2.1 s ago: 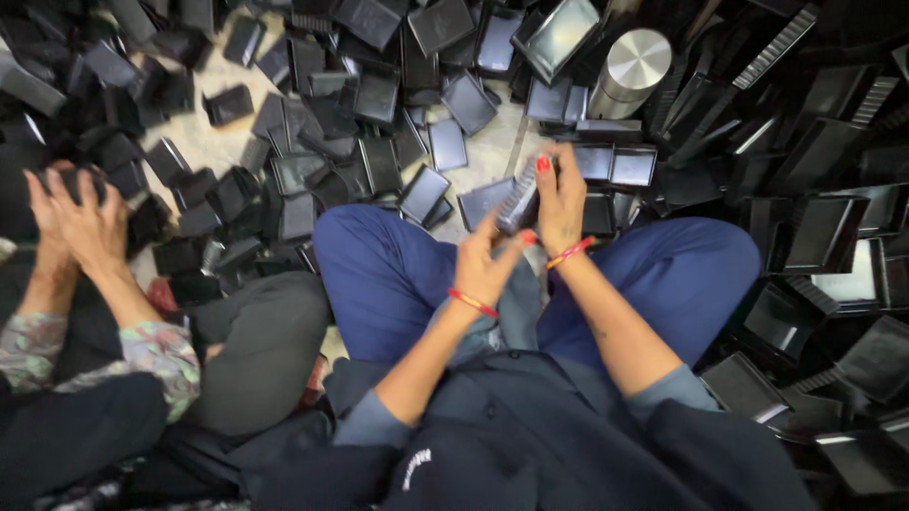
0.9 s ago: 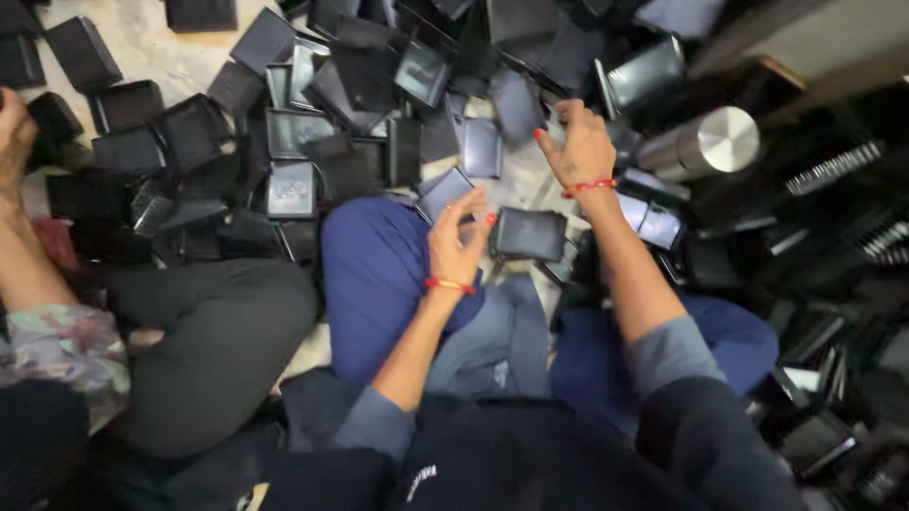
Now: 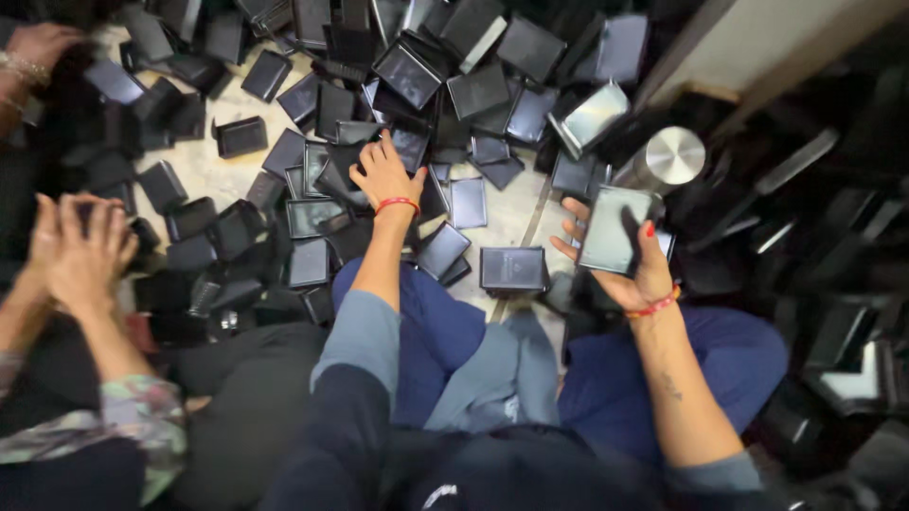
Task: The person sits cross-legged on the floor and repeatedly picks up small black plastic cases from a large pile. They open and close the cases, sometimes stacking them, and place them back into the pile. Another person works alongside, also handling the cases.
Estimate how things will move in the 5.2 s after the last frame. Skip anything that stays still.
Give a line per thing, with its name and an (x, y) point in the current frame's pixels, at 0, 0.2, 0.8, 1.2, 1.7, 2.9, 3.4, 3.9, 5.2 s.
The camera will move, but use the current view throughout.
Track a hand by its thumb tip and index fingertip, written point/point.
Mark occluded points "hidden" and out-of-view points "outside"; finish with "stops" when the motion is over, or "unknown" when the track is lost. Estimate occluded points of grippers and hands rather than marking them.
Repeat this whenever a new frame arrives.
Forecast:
black plastic case lid: (615, 230) (598, 242) (538, 259) (513, 283) (544, 290) (507, 271) stops
ribbed black case base: (408, 148) (394, 146) (489, 287) (476, 281) (529, 291) hidden hidden hidden hidden
black plastic case lid: (467, 202) (467, 202) (467, 202) (467, 202) (467, 202) (472, 200) (568, 209) (609, 241) (542, 295)
ribbed black case base: hidden hidden hidden hidden hidden hidden hidden (396, 169) (513, 284)
left hand: (427, 168)/(383, 129) (411, 171)/(370, 133) (472, 306)/(469, 236) (476, 274)/(469, 247) (538, 318)/(518, 271) (493, 220)/(470, 216) (541, 242)/(542, 236) (413, 181)/(411, 166) (515, 276)/(502, 238)
right hand: (647, 227)/(595, 203) (634, 223)/(576, 212) (550, 252)/(528, 213) (518, 270)/(500, 237) (536, 276)/(544, 245) (575, 246)/(575, 236) (581, 253)/(608, 202) (633, 231)/(621, 202) (537, 290)/(530, 241)

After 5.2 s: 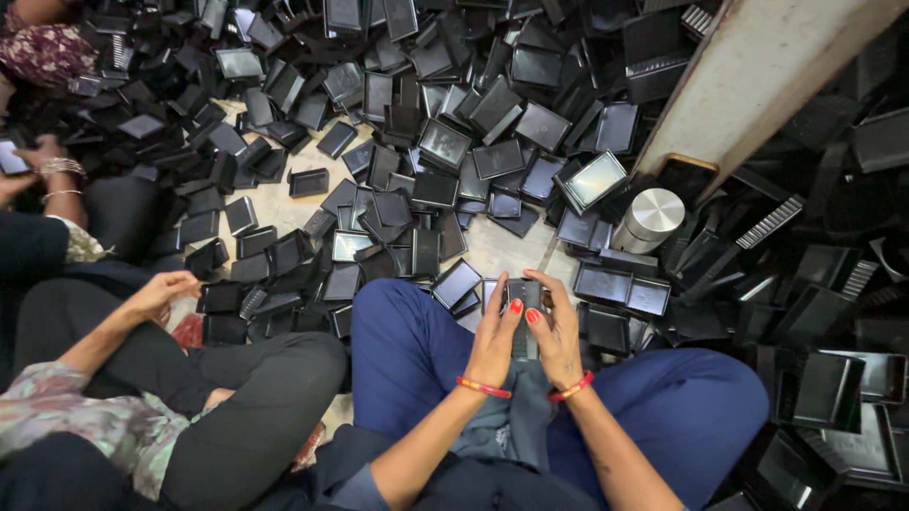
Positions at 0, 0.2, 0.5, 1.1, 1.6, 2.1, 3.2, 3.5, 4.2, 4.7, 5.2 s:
black plastic case lid: (531, 315) (539, 317) (535, 307) (540, 311) (520, 290) (513, 301) (511, 293) (511, 293) (511, 293) hidden hidden
ribbed black case base: (514, 315) (513, 317) (521, 306) (530, 311) (519, 278) (512, 314) hidden hidden hidden hidden hidden
black plastic case lid: hidden hidden hidden hidden hidden hidden (568, 241) (579, 233) (585, 229) (540, 255) (506, 301)
ribbed black case base: hidden hidden hidden hidden hidden hidden hidden hidden hidden (498, 264) (482, 301)
left hand: (515, 306)/(509, 275) (512, 300)/(510, 272) (536, 323)/(504, 279) (517, 342)/(516, 307) (498, 307)/(481, 272) (488, 295)/(477, 275) (553, 243)/(559, 239) (554, 234)/(564, 229) unknown
right hand: (528, 312)/(528, 274) (536, 313)/(531, 273) (534, 317)/(529, 277) (539, 309)/(551, 292) (545, 289)/(547, 273) (540, 298)/(552, 272) (557, 258)/(596, 200) (567, 239)/(607, 198) (592, 226)/(605, 203) (548, 275)/(554, 227) (505, 312)/(508, 258)

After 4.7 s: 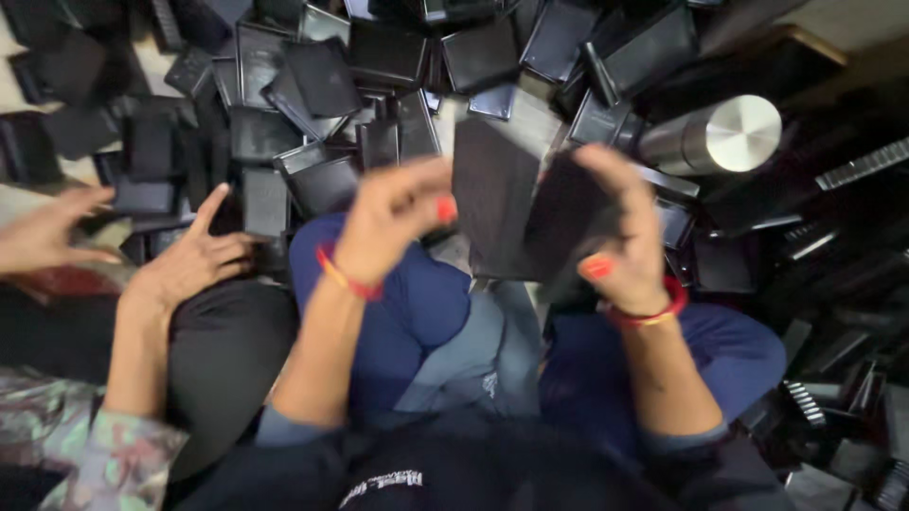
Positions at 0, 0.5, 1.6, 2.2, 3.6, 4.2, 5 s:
black plastic case lid: (571, 213) (518, 282) (512, 244) (492, 213) hidden hidden hidden
ribbed black case base: (493, 192) (474, 256) (497, 237) (489, 229) hidden hidden hidden
stack of black plastic cases: hidden hidden hidden hidden (500, 223) (506, 234) (520, 221)
left hand: (445, 205)/(454, 168) (470, 291)/(459, 224) (464, 286)/(468, 240) (444, 188)/(449, 155) (473, 203)/(486, 198) (482, 217)/(496, 210) (485, 196)/(456, 170)
right hand: (589, 260)/(592, 158) (518, 303)/(522, 214) (542, 247)/(545, 200) (535, 232)/(541, 183) (537, 202)/(529, 172) (538, 229)/(536, 190) (567, 216)/(566, 181)

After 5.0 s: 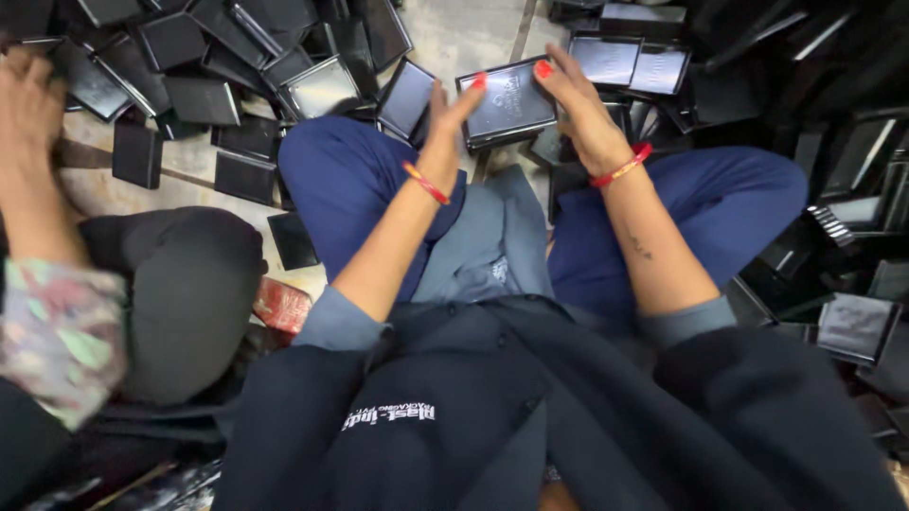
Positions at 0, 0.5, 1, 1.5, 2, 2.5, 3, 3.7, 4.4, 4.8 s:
stack of black plastic cases: (507, 104) (515, 105) (540, 107) (545, 114) (544, 150) (546, 221) (541, 272) (510, 274) (328, 337) outside
left hand: (469, 87)/(439, 76) (461, 23)/(485, 38) (527, 50)/(525, 92) (542, 71)/(517, 101) (531, 102)/(518, 113) (511, 187)/(517, 168) (499, 229)/(508, 211) (465, 230)/(472, 208) (319, 328)/(320, 299) outside/(188, 508)
right hand: (547, 74)/(547, 47) (569, 143)/(542, 165) (556, 83)/(535, 102) (560, 94)/(521, 94) (572, 148)/(537, 127) (604, 238)/(571, 184) (580, 282)/(570, 232) (564, 289)/(538, 252) (347, 347)/(335, 314) outside

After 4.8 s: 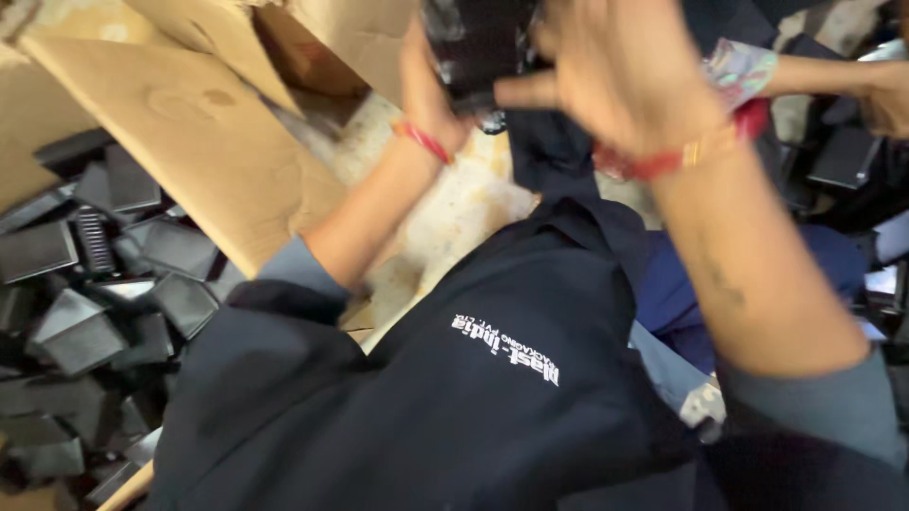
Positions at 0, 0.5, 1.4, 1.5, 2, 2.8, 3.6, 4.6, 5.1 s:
black plastic case lid: hidden hidden (790, 363) (779, 345) (791, 442) (815, 463) (782, 443) (768, 426) (732, 378)
ribbed black case base: hidden hidden hidden outside outside outside (856, 465) (837, 494) (795, 429)
right hand: outside (797, 305)/(800, 269) outside (807, 491)/(819, 481) (776, 425)/(792, 456) (810, 454)/(827, 476) (807, 447)/(808, 427) (793, 443)/(797, 436) (739, 396)/(748, 398)

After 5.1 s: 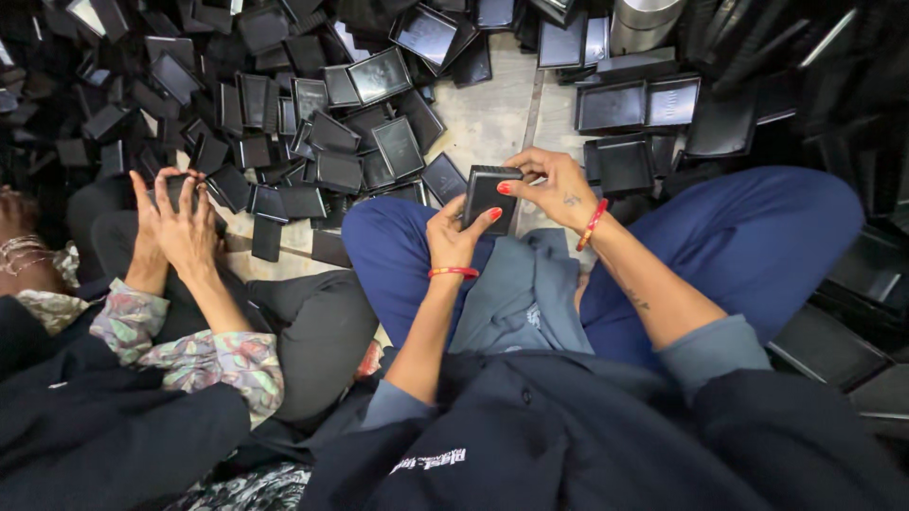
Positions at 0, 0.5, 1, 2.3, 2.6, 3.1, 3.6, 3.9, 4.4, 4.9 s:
black plastic case lid: (493, 199) (529, 202) (519, 201) (519, 201) (519, 201) (519, 201) (519, 201) (519, 201) (519, 201) hidden
ribbed black case base: (481, 200) (516, 200) hidden hidden hidden hidden hidden hidden hidden hidden
black plastic case lid: (398, 146) (393, 137) (474, 149) hidden hidden (508, 210) (490, 234) (486, 221) (538, 215) (509, 208)
ribbed black case base: hidden hidden hidden (378, 170) (399, 237) (472, 235) (488, 226) (490, 213) (553, 208) (530, 213)
left hand: (497, 212)/(488, 195) (452, 143)/(433, 106) (466, 160)/(458, 139) (369, 176)/(376, 146) (340, 220)/(403, 174) (427, 203)/(467, 180) (461, 191)/(482, 168) (475, 195)/(486, 170) (543, 243)/(533, 212) (473, 179)/(448, 152)
right hand: (506, 189)/(510, 168) (526, 188)/(533, 173) (488, 194)/(500, 128) (618, 374)/(500, 321) (626, 465)/(520, 422) (535, 203)/(518, 147) (495, 218)/(492, 176) (489, 225)/(490, 181) (557, 166)/(576, 174) (522, 190)/(539, 173)

